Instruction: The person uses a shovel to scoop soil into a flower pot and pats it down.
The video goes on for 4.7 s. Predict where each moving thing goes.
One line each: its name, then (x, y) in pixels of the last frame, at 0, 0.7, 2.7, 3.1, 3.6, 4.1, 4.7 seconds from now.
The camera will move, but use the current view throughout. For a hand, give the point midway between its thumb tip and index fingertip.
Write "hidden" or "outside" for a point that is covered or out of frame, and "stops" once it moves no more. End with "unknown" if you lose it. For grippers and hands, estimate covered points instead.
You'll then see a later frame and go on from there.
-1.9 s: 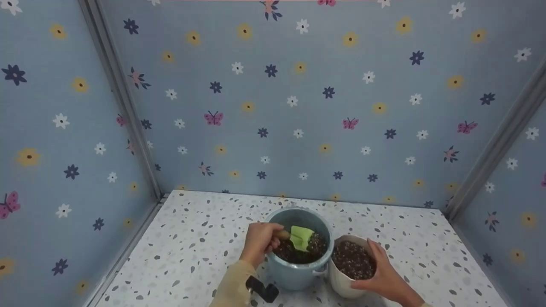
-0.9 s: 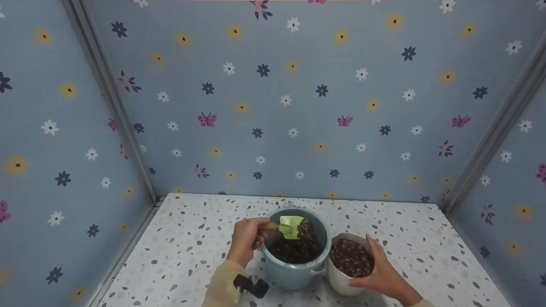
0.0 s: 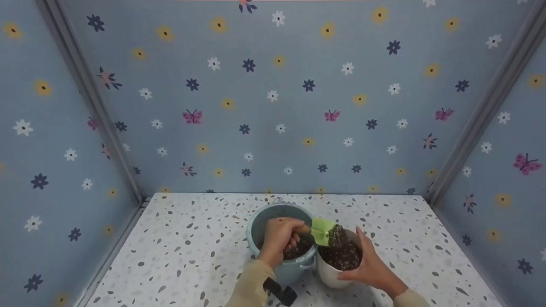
small green shovel with wooden handle: (317, 230) (321, 226) hidden hidden (263, 240) (273, 238) (275, 235)
left hand: (297, 219) (305, 217) (257, 228) (246, 221) (253, 222) (255, 224) (258, 220)

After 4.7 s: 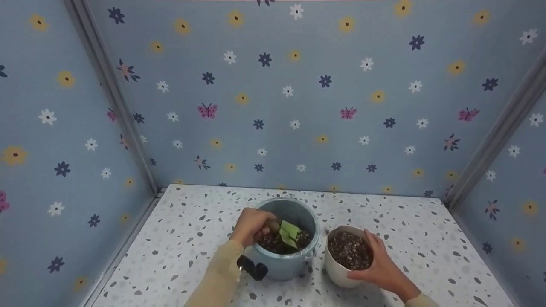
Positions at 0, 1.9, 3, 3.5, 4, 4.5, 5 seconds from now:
small green shovel with wooden handle: (286, 232) (331, 235) (336, 231) (344, 223) (357, 238) (359, 245) (344, 234)
left hand: (269, 215) (314, 220) (320, 219) (329, 226) (344, 234) (345, 241) (335, 231)

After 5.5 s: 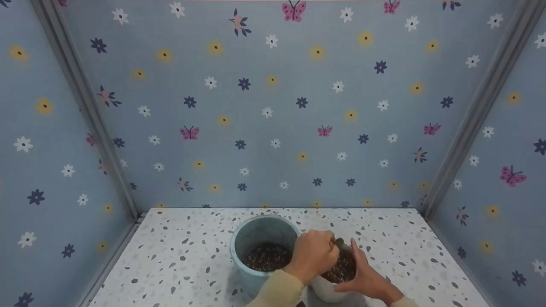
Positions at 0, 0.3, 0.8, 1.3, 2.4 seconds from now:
small green shovel with wooden handle: (339, 245) (343, 247) (334, 249) (291, 225) (262, 256)
left hand: (325, 243) (330, 246) (320, 241) (275, 216) (250, 242)

